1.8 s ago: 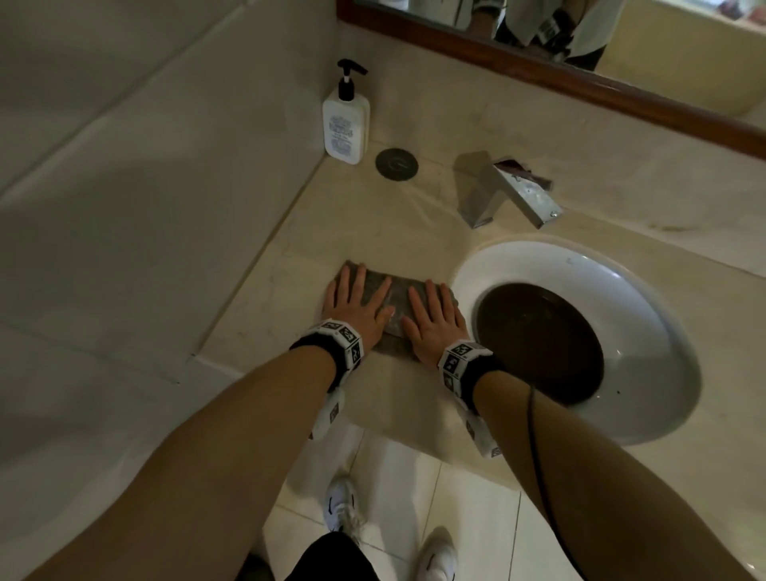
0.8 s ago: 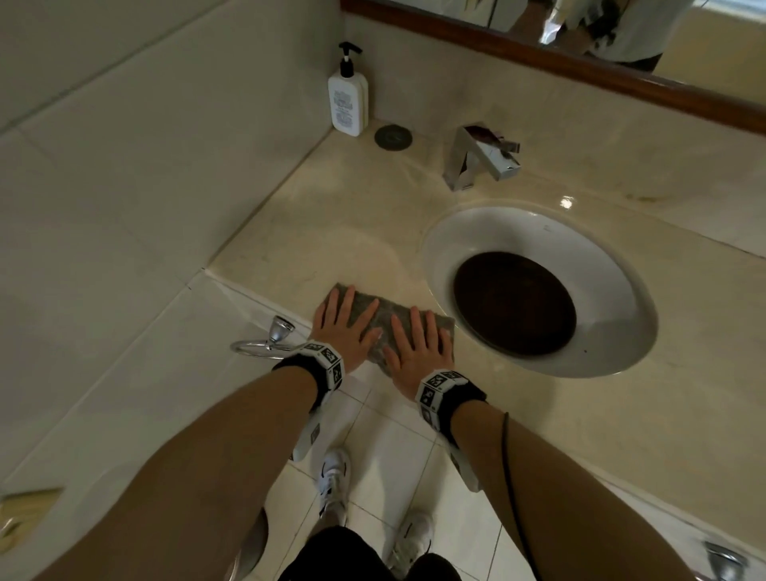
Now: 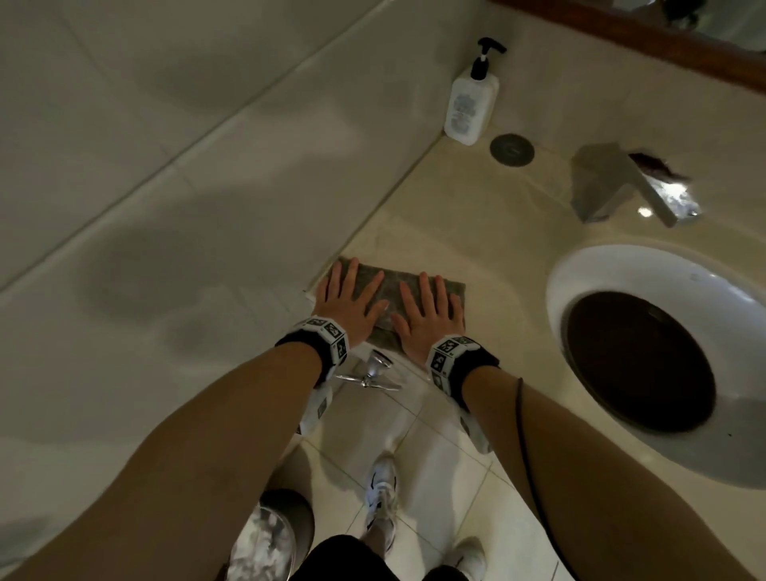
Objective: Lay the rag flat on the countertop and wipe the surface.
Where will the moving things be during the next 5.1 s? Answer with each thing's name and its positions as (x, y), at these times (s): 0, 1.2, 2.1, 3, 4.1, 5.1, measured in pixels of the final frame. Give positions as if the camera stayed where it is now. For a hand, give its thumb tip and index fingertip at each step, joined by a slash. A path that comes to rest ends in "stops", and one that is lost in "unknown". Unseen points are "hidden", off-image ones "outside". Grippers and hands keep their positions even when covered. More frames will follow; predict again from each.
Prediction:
gray folded rag: (395, 304) (507, 346) (520, 329) (599, 455) (506, 320) (672, 495)
left hand: (384, 300)/(380, 269) (506, 343)/(504, 308) (532, 327)/(539, 293) (592, 456)/(592, 407) (507, 315)/(506, 281) (671, 488)/(668, 440)
right hand: (395, 315)/(405, 282) (509, 363)/(527, 333) (529, 348)/(559, 328) (605, 481)/(629, 450) (505, 340)/(527, 316) (687, 523)/(705, 484)

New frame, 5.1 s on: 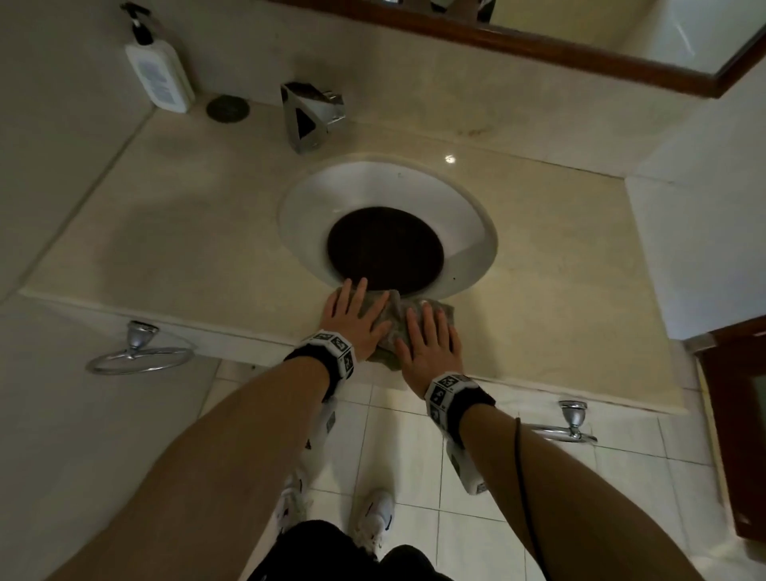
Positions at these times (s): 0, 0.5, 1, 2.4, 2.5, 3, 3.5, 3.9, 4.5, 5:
gray folded rag: (393, 326) (333, 312) (235, 288) (483, 342) (479, 340) (396, 319) (488, 306) (537, 288) (543, 310) (574, 360)
left hand: (388, 321)/(384, 289) (328, 310)/(322, 279) (225, 284)/(217, 255) (476, 342)/(470, 309) (470, 339)/(464, 307) (389, 308)/(378, 279) (481, 304)/(469, 275) (533, 285)/(518, 256) (538, 308)/(529, 279) (571, 364)/(564, 329)
right hand: (400, 338)/(411, 308) (339, 318)/(358, 290) (235, 293)/(253, 264) (494, 349)/(504, 322) (485, 345)/(500, 321) (402, 311)/(412, 283) (495, 306)/(505, 280) (544, 290)/(551, 267) (550, 311)/(561, 288) (580, 368)/(596, 344)

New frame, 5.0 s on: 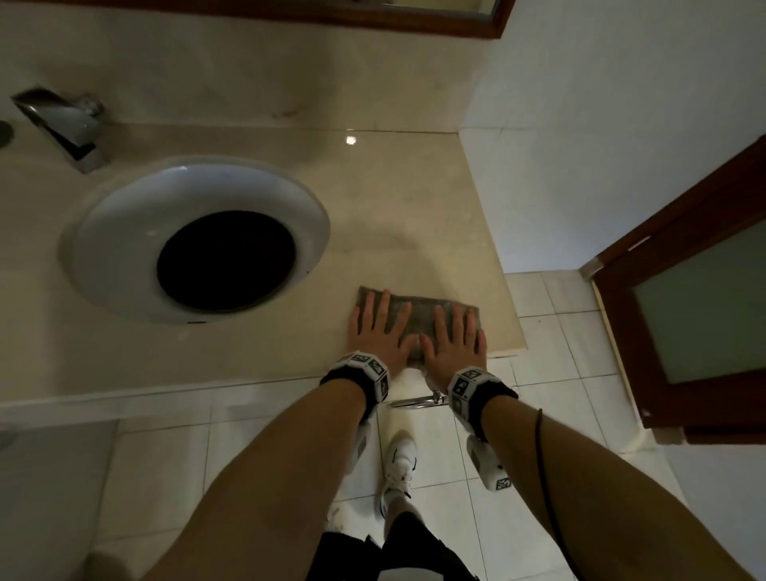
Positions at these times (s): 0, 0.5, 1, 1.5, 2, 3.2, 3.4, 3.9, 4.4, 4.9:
gray folded rag: (418, 328) (449, 285) (441, 257) (465, 319) (471, 309) (381, 308) (364, 329) (366, 307) (375, 228) (380, 214)
left hand: (413, 334)/(405, 300) (448, 284)/(442, 259) (435, 254)/(424, 229) (460, 319)/(454, 287) (469, 310)/(465, 281) (372, 309)/(361, 278) (355, 333)/(344, 300) (359, 309)/(348, 279) (370, 233)/(356, 207) (372, 214)/(353, 191)
right hand: (424, 335)/(439, 306) (453, 285)/(457, 260) (454, 255)/(455, 234) (478, 322)/(487, 296) (480, 313)/(494, 290) (392, 308)/(397, 279) (375, 335)/(381, 303) (374, 308)/(385, 280) (381, 228)/(387, 207) (387, 209)/(394, 190)

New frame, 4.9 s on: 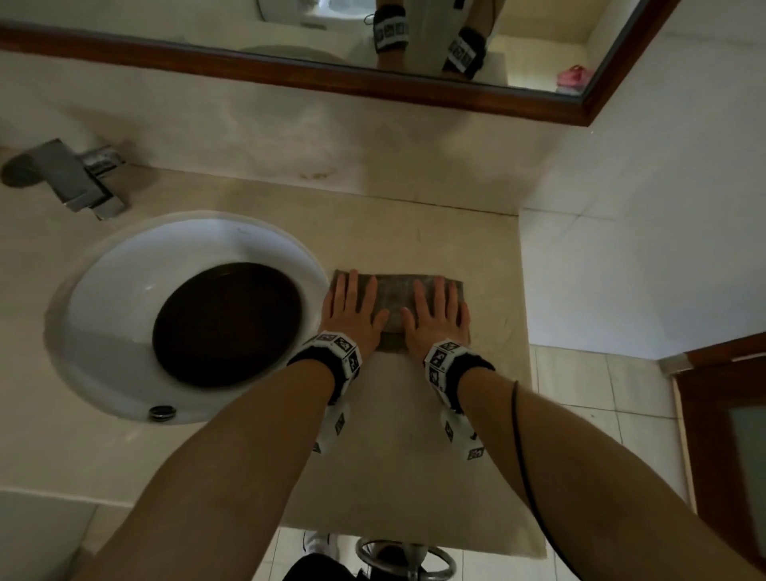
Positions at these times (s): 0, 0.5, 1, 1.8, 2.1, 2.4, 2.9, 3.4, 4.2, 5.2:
gray folded rag: (395, 310) (438, 381) (457, 355) (415, 290) (381, 328) (385, 351) (443, 339) (474, 270) (442, 267) (407, 287)
left hand: (385, 311)/(369, 277) (428, 378)/(426, 338) (449, 354)/(447, 315) (406, 293)/(403, 262) (373, 335)/(370, 298) (374, 354)/(373, 317) (437, 340)/(440, 307) (472, 271)/(469, 243) (439, 267)/(432, 239) (400, 288)/(399, 258)
right hand: (404, 308)/(420, 282) (445, 387)/(470, 357) (467, 362)/(484, 333) (423, 292)/(436, 265) (386, 323)/(399, 293) (391, 350)/(407, 318) (447, 339)/(461, 311) (481, 270)/(493, 245) (451, 266)/(464, 242) (411, 289)/(424, 263)

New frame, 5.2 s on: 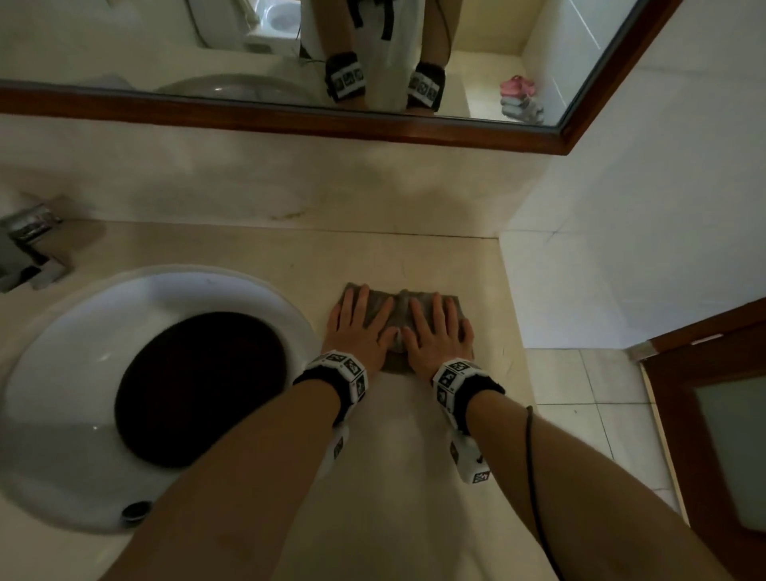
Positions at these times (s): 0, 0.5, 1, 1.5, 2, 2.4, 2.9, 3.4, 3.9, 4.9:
gray folded rag: (400, 327) (410, 269) (383, 278) (364, 356) (377, 330) (366, 278) (336, 263) (251, 256) (209, 254) (290, 262)
left hand: (392, 329)/(387, 296) (403, 271)/(387, 241) (379, 279)/(367, 250) (358, 360)/(351, 321) (369, 331)/(370, 297) (360, 282)/(354, 251) (327, 265)/(318, 235) (241, 261)/(232, 232) (201, 258)/(189, 230) (286, 259)/(275, 232)
right hand: (404, 329)/(414, 298) (415, 268)/(425, 243) (389, 280)/(400, 254) (368, 354)/(384, 321) (382, 333)/(393, 303) (371, 282)/(382, 254) (341, 263)/(356, 239) (255, 260)/(274, 234) (217, 264)/(221, 235) (298, 266)/(306, 240)

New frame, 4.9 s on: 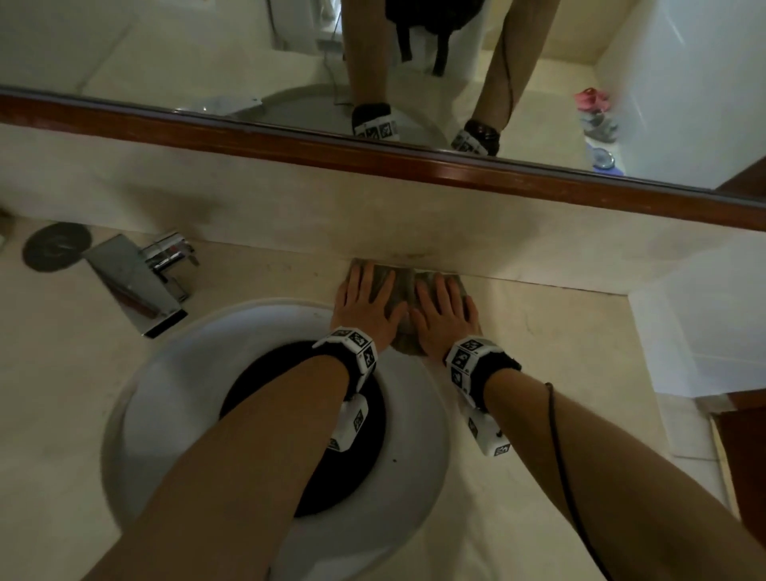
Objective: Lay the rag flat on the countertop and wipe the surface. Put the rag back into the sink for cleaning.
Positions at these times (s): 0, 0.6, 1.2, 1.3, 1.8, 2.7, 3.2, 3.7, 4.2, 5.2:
gray folded rag: (405, 304) (314, 297) (239, 299) (238, 296) (239, 293) (323, 294) (337, 292) (319, 304) (180, 363) (124, 282)
left hand: (404, 302)/(390, 269) (304, 309)/(288, 274) (236, 337)/(216, 298) (237, 344)/(217, 296) (246, 349)/(225, 297) (308, 327)/(300, 272) (324, 307)/(331, 270) (305, 311)/(315, 305) (170, 340)/(191, 342) (132, 293)/(144, 265)
right hand: (414, 310)/(421, 281) (326, 309)/(328, 281) (245, 308)/(242, 281) (244, 303)/(238, 279) (242, 288)/(229, 266) (334, 316)/(347, 274) (349, 316)/(356, 272) (336, 316)/(331, 298) (191, 360)/(209, 351) (231, 364)/(264, 299)

